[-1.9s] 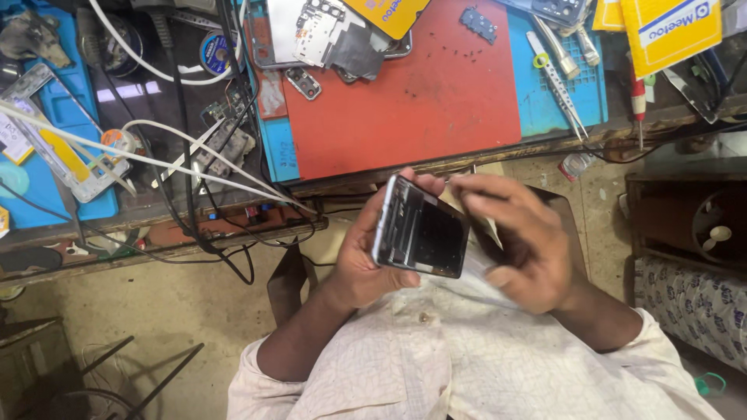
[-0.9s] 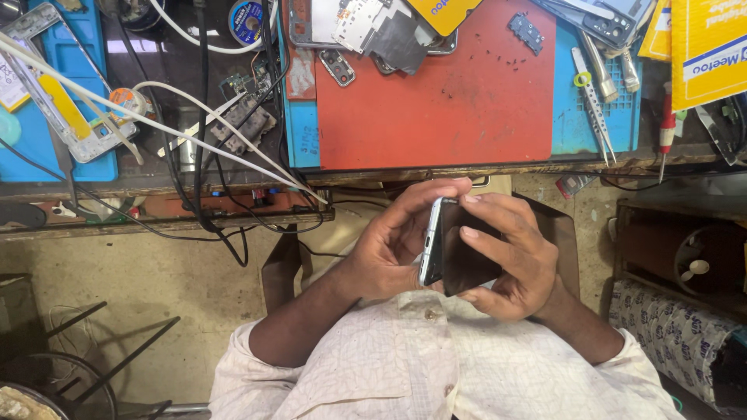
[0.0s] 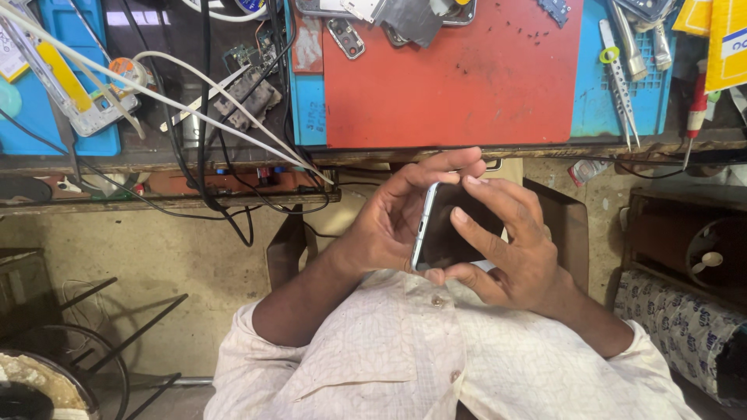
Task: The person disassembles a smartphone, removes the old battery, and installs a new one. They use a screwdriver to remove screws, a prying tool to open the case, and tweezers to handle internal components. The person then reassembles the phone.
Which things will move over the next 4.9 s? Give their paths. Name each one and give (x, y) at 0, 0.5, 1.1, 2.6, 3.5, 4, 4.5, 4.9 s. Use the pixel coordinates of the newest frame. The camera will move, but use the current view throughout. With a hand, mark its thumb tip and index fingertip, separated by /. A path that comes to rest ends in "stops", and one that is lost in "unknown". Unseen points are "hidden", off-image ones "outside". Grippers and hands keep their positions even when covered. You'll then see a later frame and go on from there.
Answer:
smartphone with exposed back: (451, 228) (467, 138) (433, 105) (424, 71) (435, 80) (445, 88) (448, 89) (433, 88)
left hand: (435, 283)/(446, 189) (458, 197)/(451, 100) (417, 133)/(404, 63) (463, 134)/(431, 92) (472, 158)/(441, 112) (479, 155)/(451, 121) (478, 160)/(453, 122) (467, 159)/(439, 108)
right hand: (443, 277)/(453, 215) (441, 203)/(488, 94) (515, 139)/(519, 101) (510, 156)/(501, 135) (508, 168)/(506, 151) (516, 167)/(512, 150) (513, 173)/(511, 158) (508, 176)/(504, 157)

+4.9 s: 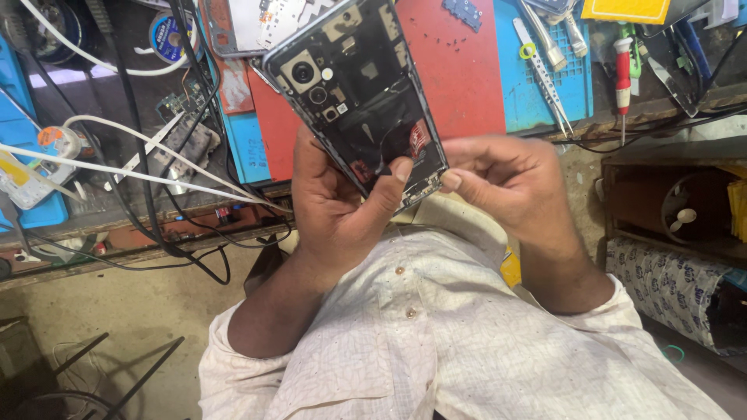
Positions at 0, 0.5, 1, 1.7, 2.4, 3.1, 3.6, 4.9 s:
smartphone with exposed back: (360, 107) (348, 124) (373, 160) (342, 100) (343, 101) (342, 98) (338, 98) (358, 86)
left hand: (401, 172)/(364, 128) (374, 192)/(346, 109) (326, 140)/(341, 109) (345, 80)/(322, 43) (348, 78)/(330, 50) (347, 82)/(325, 49) (344, 85)/(318, 48) (296, 60)/(336, 45)
right hand: (452, 179)/(445, 160) (442, 198)/(427, 186) (428, 191)/(400, 189) (384, 140)/(386, 64) (384, 139)/(384, 68) (385, 140)/(385, 69) (381, 144)/(381, 73) (403, 125)/(392, 83)

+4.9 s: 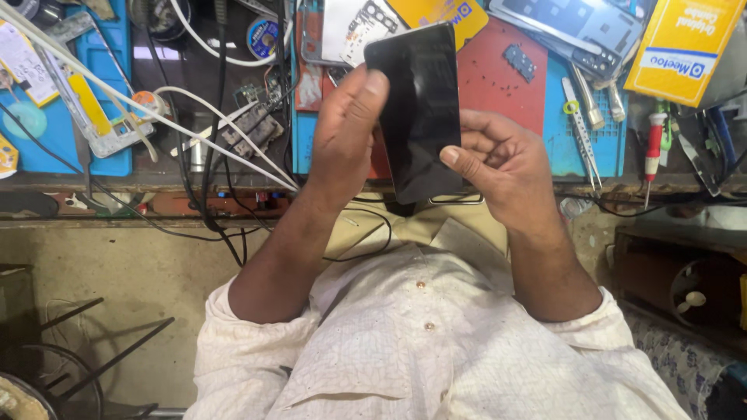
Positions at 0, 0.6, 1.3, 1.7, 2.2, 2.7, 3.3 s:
smartphone with exposed back: (417, 113) (412, 112) (410, 114) (445, 252) (406, 221) (414, 213) (429, 223)
small dark phone cover plate: (519, 62) (519, 62) (519, 62) (519, 62) (519, 62) (531, 64) (471, 208)
left hand: (373, 81)/(408, 76) (386, 90)/(411, 78) (389, 93)/(410, 79) (379, 204)/(422, 160) (402, 210)/(410, 172) (412, 196)/(414, 160) (443, 214)/(441, 177)
right hand: (448, 154)/(445, 116) (445, 154)/(441, 119) (444, 154)/(438, 121) (488, 226)/(480, 224) (584, 115)/(592, 100) (532, 74)/(532, 51) (487, 219)/(490, 204)

